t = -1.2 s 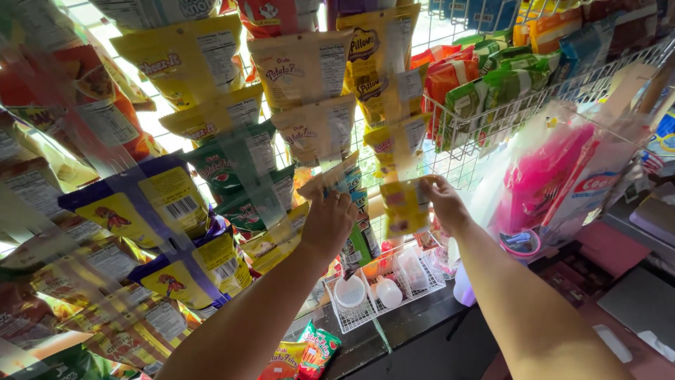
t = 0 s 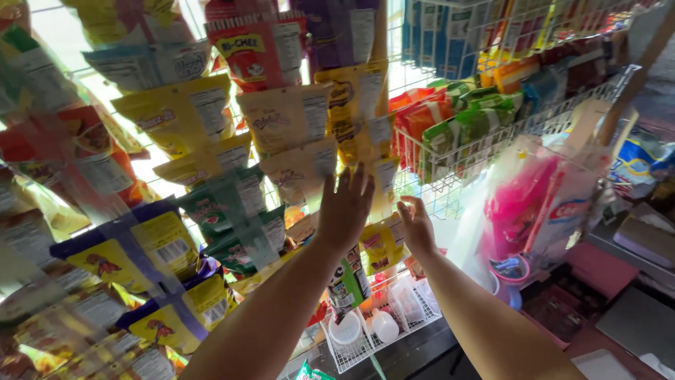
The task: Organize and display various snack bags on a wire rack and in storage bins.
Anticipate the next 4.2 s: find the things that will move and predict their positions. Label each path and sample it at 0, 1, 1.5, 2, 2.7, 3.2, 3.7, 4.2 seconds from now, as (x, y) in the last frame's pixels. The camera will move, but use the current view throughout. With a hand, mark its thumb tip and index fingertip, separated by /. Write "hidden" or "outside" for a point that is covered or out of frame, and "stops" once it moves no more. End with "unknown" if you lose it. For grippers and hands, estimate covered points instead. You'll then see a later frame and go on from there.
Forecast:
small yellow snack bag: (383, 244) (383, 244) (383, 244) (373, 241) (365, 225) (364, 222) (361, 224) (360, 226)
left hand: (364, 201)/(369, 176) (351, 97)/(339, 59) (351, 112)/(348, 86) (357, 236)/(354, 233) (356, 207)/(351, 205) (358, 206)/(356, 202) (360, 207)/(360, 205) (366, 211)/(363, 202)
right hand: (400, 205)/(402, 199) (374, 110)/(376, 78) (396, 136)/(393, 119) (387, 223)/(388, 224) (383, 224)/(389, 221) (377, 201)/(377, 202) (376, 201)/(378, 203) (372, 212)/(381, 194)

